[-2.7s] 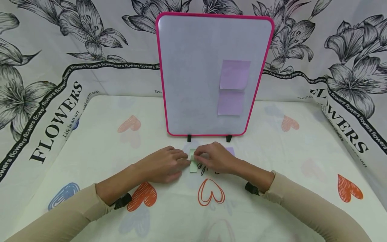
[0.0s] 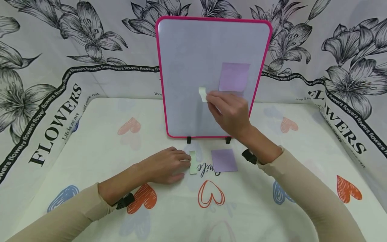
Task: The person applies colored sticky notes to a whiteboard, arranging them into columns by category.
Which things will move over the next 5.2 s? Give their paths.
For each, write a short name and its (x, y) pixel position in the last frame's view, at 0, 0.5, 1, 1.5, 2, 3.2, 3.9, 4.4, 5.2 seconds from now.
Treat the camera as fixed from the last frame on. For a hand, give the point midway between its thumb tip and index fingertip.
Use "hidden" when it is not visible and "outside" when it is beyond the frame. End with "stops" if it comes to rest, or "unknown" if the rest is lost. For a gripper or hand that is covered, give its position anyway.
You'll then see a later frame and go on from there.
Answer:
narrow light green sticky note: (203, 94) (203, 80) (201, 73) (204, 73) (204, 73) stops
left hand: (182, 171) (183, 170) (180, 173) (183, 160) (186, 106) (194, 77) (194, 77) unknown
right hand: (204, 99) (203, 84) (200, 77) (203, 79) (203, 79) (203, 82) (199, 79) stops

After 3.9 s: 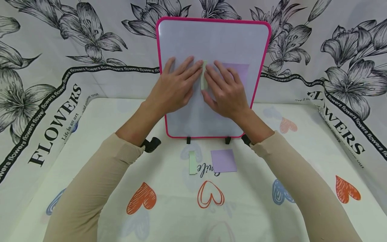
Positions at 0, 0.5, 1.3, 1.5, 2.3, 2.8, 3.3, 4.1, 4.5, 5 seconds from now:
narrow light green sticky note: (193, 163) (193, 163) (193, 163) (193, 163) (193, 163) (193, 163) (193, 163) (193, 161) (193, 159) (196, 151)
right hand: (199, 80) (201, 76) (202, 79) (201, 81) (197, 127) (196, 159) (194, 168) (194, 168) (195, 166) (199, 153)

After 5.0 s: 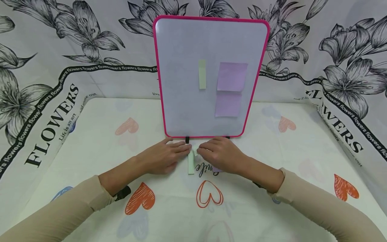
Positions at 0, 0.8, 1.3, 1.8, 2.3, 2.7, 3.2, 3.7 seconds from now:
narrow light green sticky note: (194, 151) (197, 121) (198, 107) (199, 101) (200, 100) (199, 101) (200, 102) (198, 105)
left hand: (180, 157) (181, 157) (181, 156) (183, 141) (183, 112) (186, 107) stops
right hand: (197, 152) (199, 125) (199, 112) (200, 106) (200, 106) (199, 107) (198, 108) (194, 109)

